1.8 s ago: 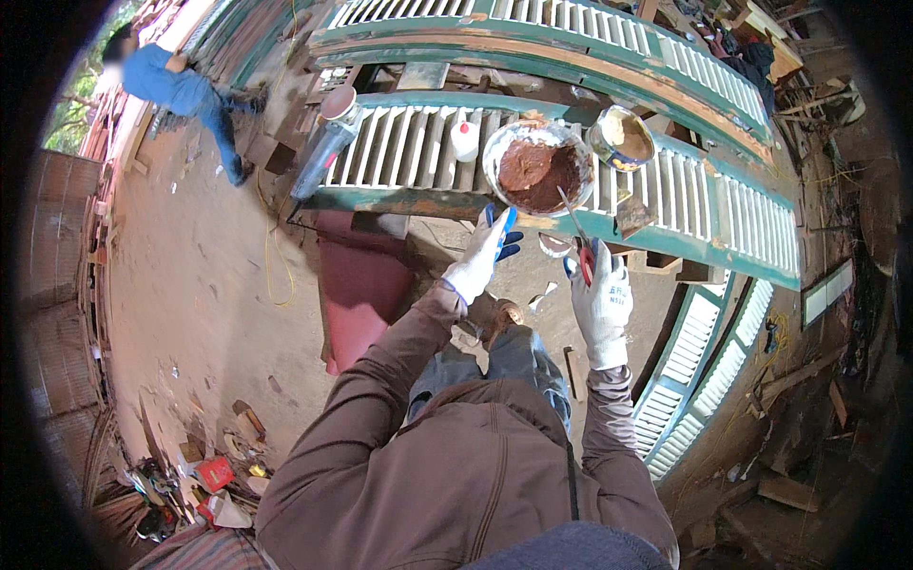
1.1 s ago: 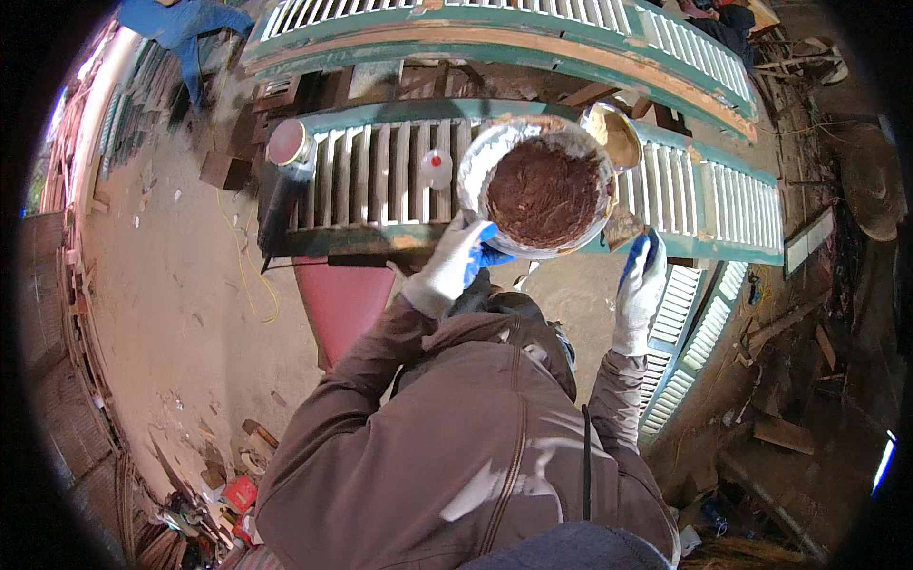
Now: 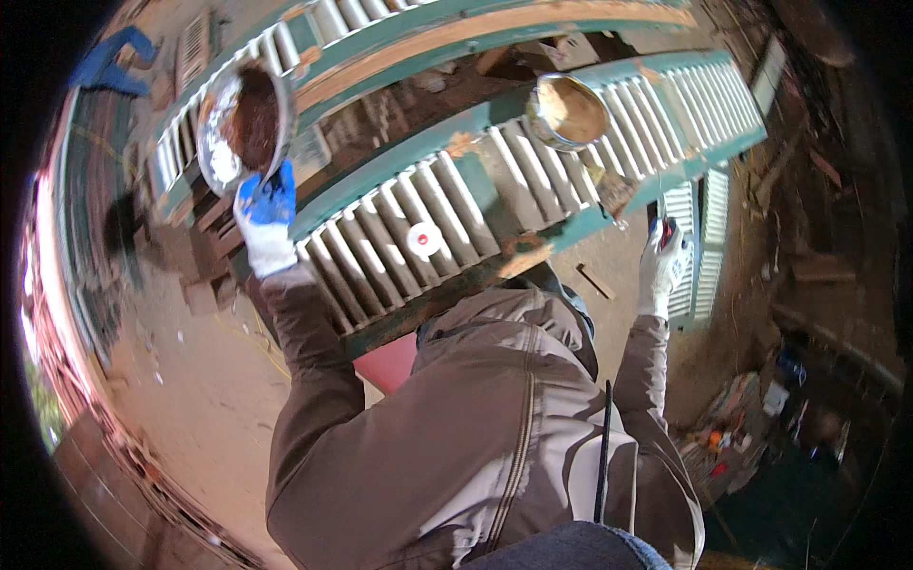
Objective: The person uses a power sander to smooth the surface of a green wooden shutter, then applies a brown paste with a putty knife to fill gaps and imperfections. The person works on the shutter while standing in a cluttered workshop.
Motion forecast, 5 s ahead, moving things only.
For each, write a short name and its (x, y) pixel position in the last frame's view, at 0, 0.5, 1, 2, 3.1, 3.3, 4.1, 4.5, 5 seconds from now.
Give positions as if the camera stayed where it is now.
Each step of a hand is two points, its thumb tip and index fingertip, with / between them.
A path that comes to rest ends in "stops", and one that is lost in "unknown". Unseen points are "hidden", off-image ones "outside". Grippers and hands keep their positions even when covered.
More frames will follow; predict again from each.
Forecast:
bowl of brown paste: (245, 125) (373, 97) (537, 187) (520, 203) (709, 180) (741, 174) (776, 112) (773, 96) (776, 104)
red-handled knife: (663, 228) (646, 305) (647, 277) hidden (716, 273) (716, 273) hidden hidden hidden
yellow-handled putty knife: (605, 182) (605, 182) (605, 182) (604, 191) (777, 237) (794, 223) (798, 127) (801, 120) (808, 131)
left hand: (261, 173)/(270, 172) (353, 174)/(366, 174) (505, 240)/(516, 241) (495, 239)/(501, 225) (681, 209)/(681, 207) (720, 204)/(708, 177) (763, 140)/(755, 103) stops
right hand: (656, 225)/(668, 223) (651, 304)/(649, 315) (660, 275)/(650, 282) (606, 202)/(614, 190) (761, 229)/(755, 214) (771, 214)/(772, 200) (776, 121)/(779, 113) (783, 115)/(783, 98) (789, 121)/(789, 103)

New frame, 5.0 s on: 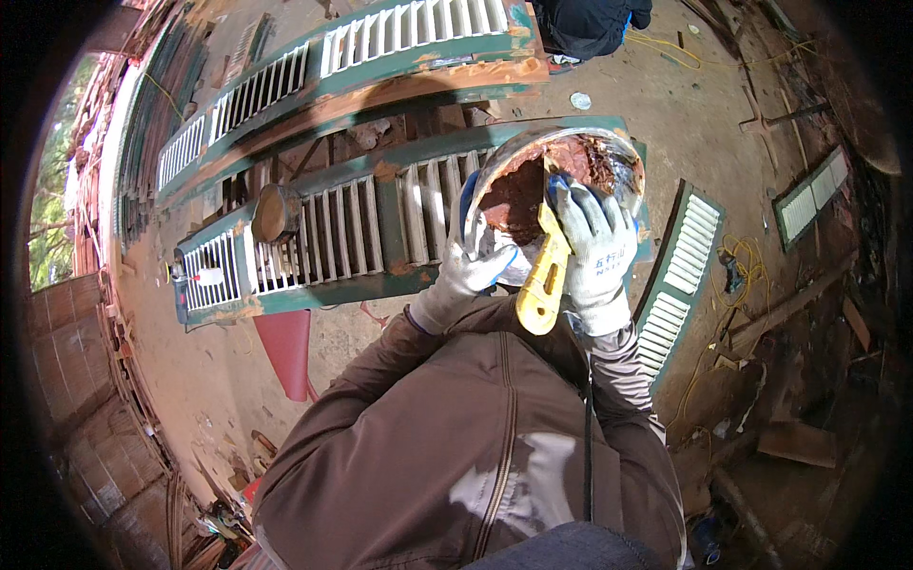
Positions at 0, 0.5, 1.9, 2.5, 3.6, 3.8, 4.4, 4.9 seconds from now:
bowl of brown paste: (548, 192) (491, 224) (484, 239) (476, 241) (459, 251) (436, 245) (382, 245) (354, 282)
yellow-handled putty knife: (549, 249) (494, 281) (478, 296) (476, 292) (571, 278) (640, 306) (664, 309) (631, 258)
left hand: (509, 252)/(485, 192) (442, 280)/(461, 262) (429, 272)/(447, 259) (421, 266)/(440, 253) (411, 286)/(418, 270) (391, 282)/(403, 270) (367, 281)/(379, 257) (359, 316)/(361, 294)
right hand: (557, 227)/(558, 187) (506, 260)/(492, 236) (494, 274)/(480, 256) (495, 275)/(482, 245) (548, 276)/(551, 257) (611, 296)/(621, 282) (642, 306)/(647, 287) (605, 270)/(599, 242)

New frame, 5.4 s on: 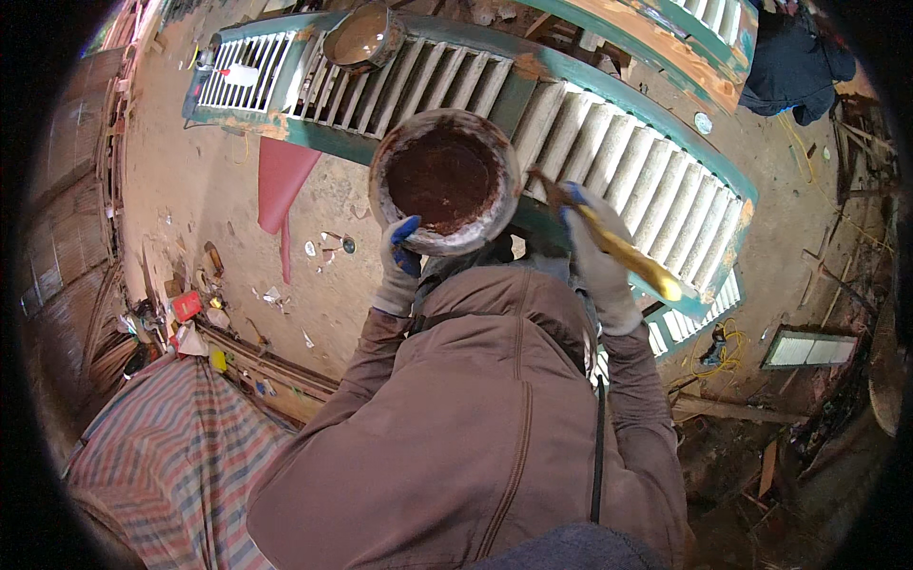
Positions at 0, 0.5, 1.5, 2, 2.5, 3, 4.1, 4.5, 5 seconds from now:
bowl of brown paste: (444, 182) (428, 174) (432, 207) (321, 268) (286, 235) (236, 227) (198, 179) (201, 178) (211, 147)
yellow-handled putty knife: (602, 235) (415, 247) (395, 254) (406, 266) (196, 187) stops
open tin can of filler: (362, 38) (362, 38) (362, 38) (362, 38) (362, 38) (367, 37) (152, 116) (152, 116) (224, 90)
white glue bottle with red cap: (241, 76) (241, 76) (241, 76) (241, 76) (241, 76) (241, 76) (248, 69) (234, 67) (285, 82)
left hand: (406, 233)/(411, 219) (378, 236)/(384, 218) (399, 279)/(396, 258) (340, 292)/(347, 277) (300, 271)/(311, 259) (258, 261)/(272, 241) (205, 211)/(218, 195) (214, 207)/(213, 199) (215, 190)/(219, 182)
right hand: (570, 217)/(575, 187) (422, 202)/(418, 171) (422, 265)/(422, 241) (366, 289)/(342, 263) (364, 162)/(363, 113) (424, 67)/(427, 50) (258, 77)/(262, 52) (249, 72)/(256, 42) (307, 92)/(323, 53)

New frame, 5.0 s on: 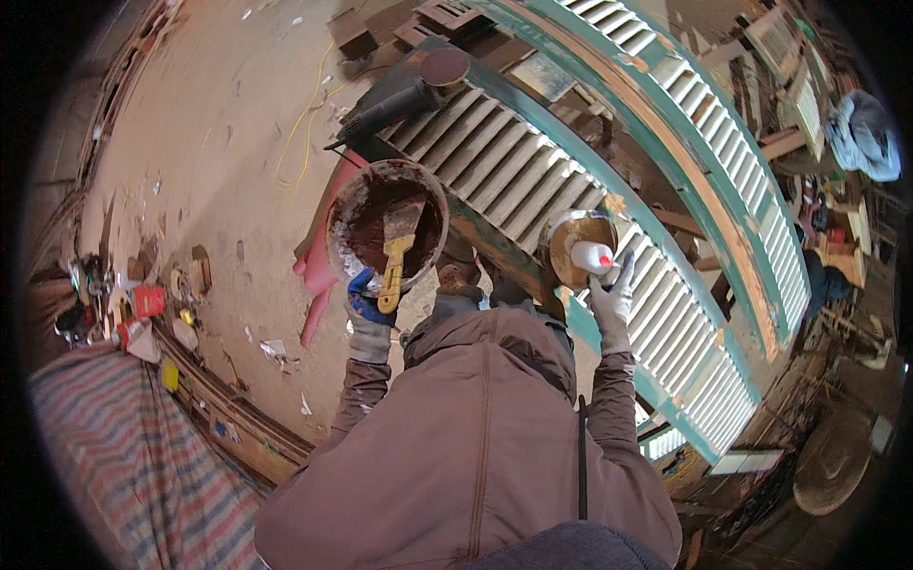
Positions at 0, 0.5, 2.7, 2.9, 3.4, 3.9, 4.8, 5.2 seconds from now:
bowl of brown paste: (388, 225) (378, 249) (665, 78) (681, 77) stops
open tin can of filler: (581, 249) (625, 163) (604, 19) stops
white glue bottle with red cap: (592, 258) (645, 180) (625, 21) stops
angle grinder with sanding disc: (402, 98) (402, 98) (402, 98) (404, 100) (406, 123) (435, 320) (541, 540) (566, 530)
green louvered wooden shutter: (613, 271) (613, 271) (613, 271) (613, 271) (613, 271) (613, 271) (624, 260) (629, 298)
left hand: (361, 282)/(368, 272) (364, 302)/(373, 290) (413, 187)/(373, 161) (387, 151)/(361, 108) (393, 158)/(383, 140) (396, 360)/(405, 332) (569, 275)/(577, 285) (575, 317)/(575, 324)
right hand: (592, 274)/(629, 251) (646, 190)/(653, 178) (703, 110)/(692, 106) (691, 113)/(690, 113) (607, 328)/(607, 316) (470, 319)/(460, 298) (557, 561)/(564, 556) (568, 555)/(578, 542)

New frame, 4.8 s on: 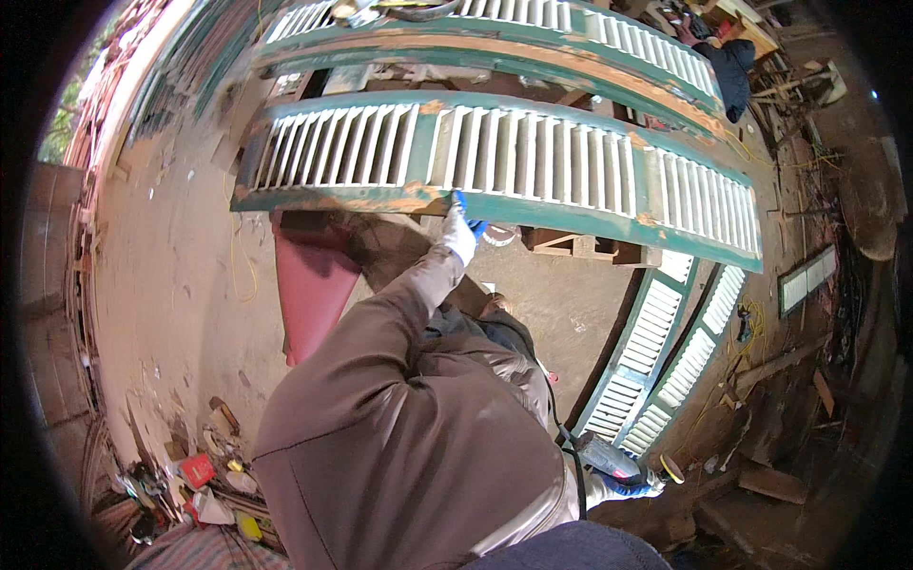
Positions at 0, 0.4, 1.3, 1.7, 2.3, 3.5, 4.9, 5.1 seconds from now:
angle grinder with sanding disc: (619, 465) (632, 435) (615, 363) (620, 328) (617, 333) outside (786, 152) (746, 148)
green louvered wooden shutter: (514, 160) (537, 170) (557, 86) (549, 79) (563, 70) (563, 70) (595, 69) (592, 66)
left hand: (452, 191)/(471, 198) (464, 210)/(475, 218) (470, 52)/(483, 71) (470, 30)/(480, 52) (541, 74)/(532, 37) (558, 61)/(540, 33) (515, 61)/(509, 33) (539, 70)/(513, 39)
right hand: (657, 479)/(665, 469) (662, 462)/(667, 442) (656, 379)/(646, 360) (661, 335)/(650, 319) (662, 340)/(651, 325) outside (777, 131)/(791, 121) (735, 129)/(755, 120)

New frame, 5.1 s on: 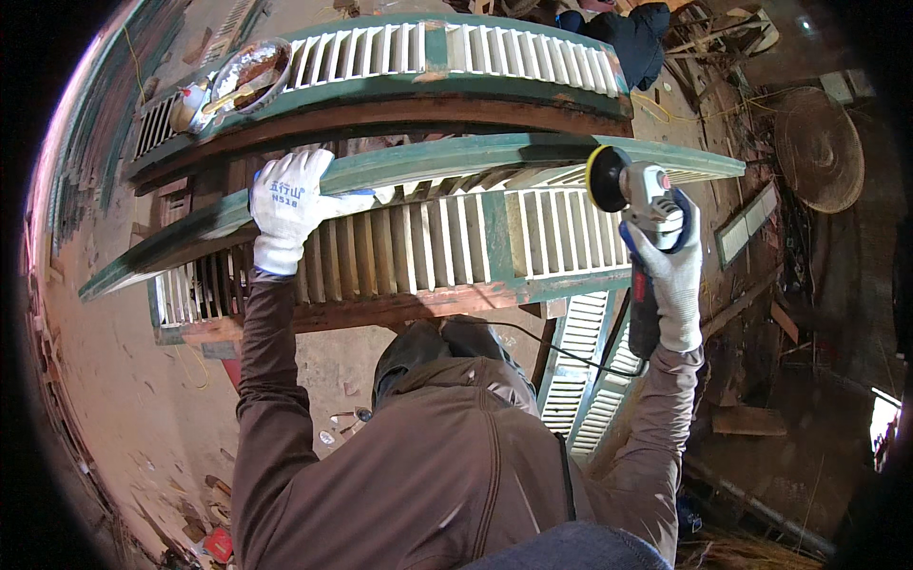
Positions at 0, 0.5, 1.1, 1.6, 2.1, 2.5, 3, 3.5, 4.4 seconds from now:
angle grinder with sanding disc: (646, 235) (600, 214) (606, 215) (629, 224) (647, 233) (600, 230) (737, 243) (744, 217) (756, 231)
green louvered wooden shutter: (428, 168) (422, 171) (449, 169) (448, 177) (458, 181) (475, 181) (515, 176) (502, 194) (512, 193)
left hand: (365, 196)/(324, 168) (366, 202)/(328, 174) (361, 205)/(324, 175) (362, 209)/(326, 178) (359, 218)/(326, 187) (352, 216)/(327, 188) (321, 219)/(295, 183) (304, 236)/(281, 207) (305, 236)/(282, 206)
right hand: (629, 225)/(664, 190) (576, 219)/(624, 177) (581, 233)/(631, 187) (603, 236)/(650, 199) (622, 244)/(667, 214) (581, 254)/(629, 206) (732, 238)/(749, 234) (740, 212)/(754, 205) (753, 220)/(764, 217)

